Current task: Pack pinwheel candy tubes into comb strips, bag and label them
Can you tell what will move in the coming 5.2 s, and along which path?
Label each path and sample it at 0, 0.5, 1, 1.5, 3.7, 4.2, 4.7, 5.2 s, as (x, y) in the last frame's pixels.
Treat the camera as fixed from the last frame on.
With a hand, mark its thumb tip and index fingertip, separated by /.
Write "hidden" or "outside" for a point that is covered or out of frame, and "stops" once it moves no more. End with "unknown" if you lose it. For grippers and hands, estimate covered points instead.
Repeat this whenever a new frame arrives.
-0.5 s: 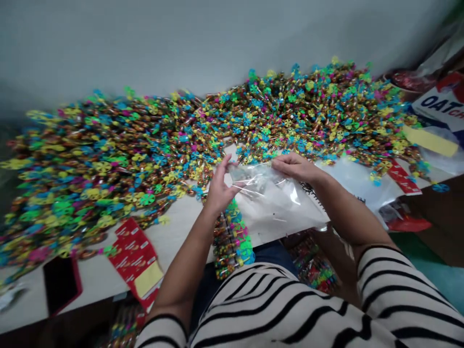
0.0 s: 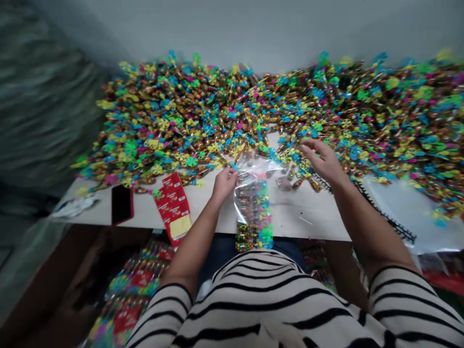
clear plastic bag: (255, 176) (248, 199) (247, 192) (252, 179) (237, 148) (239, 149) (241, 151) (237, 153)
left hand: (239, 173)/(238, 177) (238, 206)/(234, 204) (240, 182)/(230, 165) (243, 175)/(248, 175) (241, 166)/(240, 171) (231, 163)/(233, 167) (236, 179)/(232, 167) (230, 179)/(224, 171)
right hand: (296, 153)/(294, 153) (257, 194)/(256, 195) (256, 164)/(260, 168) (264, 159)/(269, 162) (260, 171)/(253, 163) (257, 171)/(253, 167) (263, 176)/(258, 172) (264, 177)/(261, 168)

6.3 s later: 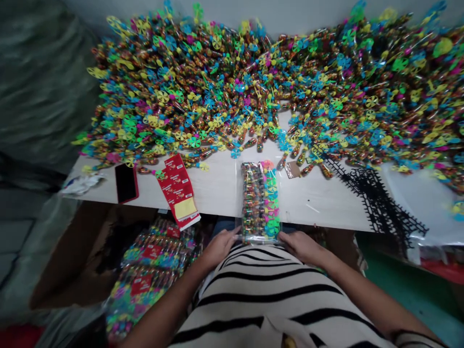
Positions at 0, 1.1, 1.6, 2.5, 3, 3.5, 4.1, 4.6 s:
clear plastic bag: (260, 201) (263, 184) (271, 182) (263, 188) (264, 188) (270, 191) (269, 197) (271, 199)
comb strip filled with candy tubes: (260, 200) (262, 187) (273, 187) (261, 192) (267, 196) stops
white slotted card: hidden (266, 168) (293, 164) (355, 154) stops
left hand: (234, 239)/(241, 232) (271, 238)/(273, 228) (270, 215)/(276, 218) (259, 237)/(257, 235) (244, 230)/(250, 228) (249, 239)/(255, 237) (255, 248)/(258, 246) (256, 247)/(254, 247)
right hand: (284, 246)/(282, 246) (257, 215)/(254, 211) unknown

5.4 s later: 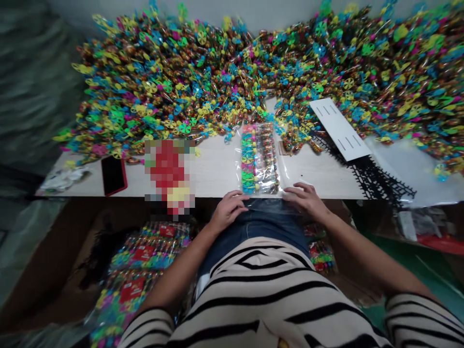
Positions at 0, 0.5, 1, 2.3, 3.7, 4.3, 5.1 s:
clear plastic bag: (260, 161) (260, 157) (258, 155) (249, 169) (229, 174) (250, 165) (250, 165)
comb strip filled with candy tubes: (259, 159) (259, 156) (257, 155) (249, 170) (225, 177) (247, 165) (247, 165)
red label sheet with yellow backing: (171, 177) (171, 177) (171, 177) (171, 177) (173, 155) (227, 177) (227, 178)
left hand: (246, 209)/(245, 210) (243, 176)/(241, 180) (249, 169)/(242, 179) (218, 157)/(211, 155) (169, 182)/(171, 185) (221, 169)/(227, 170) (222, 171)/(232, 171)
right hand: (291, 202)/(286, 199) (280, 176)/(283, 184) (265, 187)/(264, 172) (296, 166)/(296, 163) (230, 182)/(232, 169) (243, 179)/(246, 165) (244, 180)/(241, 173)

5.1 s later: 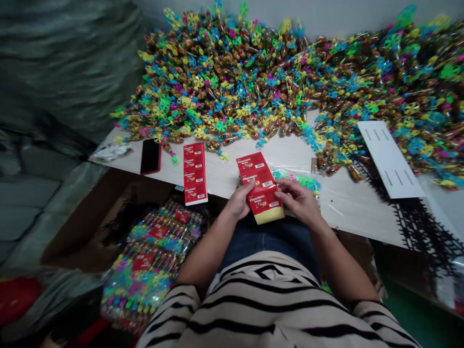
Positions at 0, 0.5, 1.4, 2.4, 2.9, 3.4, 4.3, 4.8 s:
clear plastic bag: (297, 186) (297, 186) (297, 186) (297, 186) (297, 186) (331, 199) (339, 248) (342, 263)
comb strip filled with candy tubes: (297, 188) (297, 188) (297, 188) (297, 188) (297, 188) (333, 201) (340, 249) (342, 263)
red label sheet with yellow backing: (260, 188) (256, 179) (251, 179) (187, 161) (196, 158) (202, 162) stops
red label sticker: hidden hidden (259, 203) (278, 184) (276, 184) (315, 213) (338, 229) (347, 236)
left hand: (256, 178)/(264, 179) (262, 186)/(265, 182) (256, 183)/(258, 182) (191, 160)/(190, 159) (209, 163)/(204, 155) (259, 179)/(250, 159) (282, 186)/(273, 175) (280, 179)/(273, 171)
right hand: (276, 193)/(273, 183) (274, 195)/(272, 191) (273, 213)/(266, 215) (284, 179)/(289, 182) (280, 186)/(279, 173) (334, 209)/(324, 200) unknown

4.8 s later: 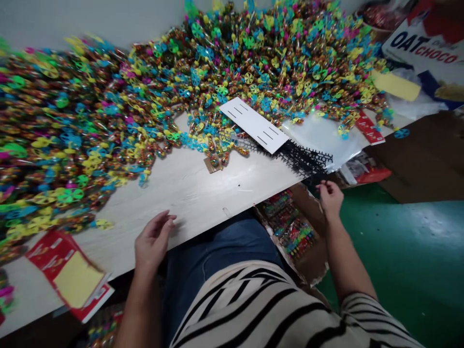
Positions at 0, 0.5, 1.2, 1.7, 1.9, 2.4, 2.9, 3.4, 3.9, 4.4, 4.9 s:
black comb strip: hidden hidden hidden (231, 166) (163, 198) (176, 214) (168, 208) (159, 209) (160, 205) (171, 197) (166, 191)
candy tube with blue pinwheel: hidden hidden hidden hidden hidden hidden hidden hidden hidden (206, 167) (187, 215)
left hand: (172, 220)/(169, 212) (149, 237)/(152, 232) (168, 225)/(173, 221) (188, 195)/(192, 186) (176, 192)/(179, 190) (180, 211)/(183, 211) (173, 209)/(176, 206) (165, 204)/(162, 199) (166, 203)/(165, 200) (177, 207)/(177, 204) (177, 205)/(175, 198)
right hand: (319, 183)/(317, 181) (323, 185)/(333, 187) (249, 137)/(249, 138) (217, 151)/(212, 149) (195, 213)/(186, 212) (253, 168)/(255, 165) (196, 225)/(197, 225) (204, 229)/(188, 231) (195, 215)/(201, 215) (203, 171)/(207, 166) (194, 225)/(192, 218)

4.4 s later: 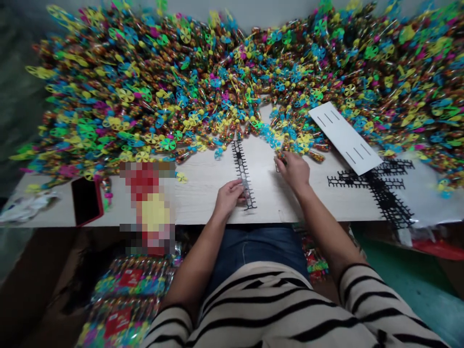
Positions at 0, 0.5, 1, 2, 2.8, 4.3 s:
black comb strip: (242, 174) (243, 168) (248, 172) (349, 143) (250, 160) (238, 175)
candy tube with blue pinwheel: (280, 159) (253, 197) (255, 200) (343, 188) (265, 185) (250, 200)
candy tube with blue pinwheel: hidden hidden hidden (297, 152) (245, 181) (243, 206)
left hand: (246, 186)/(243, 182) (251, 185)/(244, 177) (254, 187)/(245, 179) (290, 158)/(292, 154) (250, 187)/(250, 183) (243, 209)/(244, 205)
right hand: (276, 162)/(279, 158) (258, 209)/(256, 202) (257, 211)/(255, 206) (339, 181)/(340, 184) (257, 184)/(258, 183) (246, 207)/(245, 201)

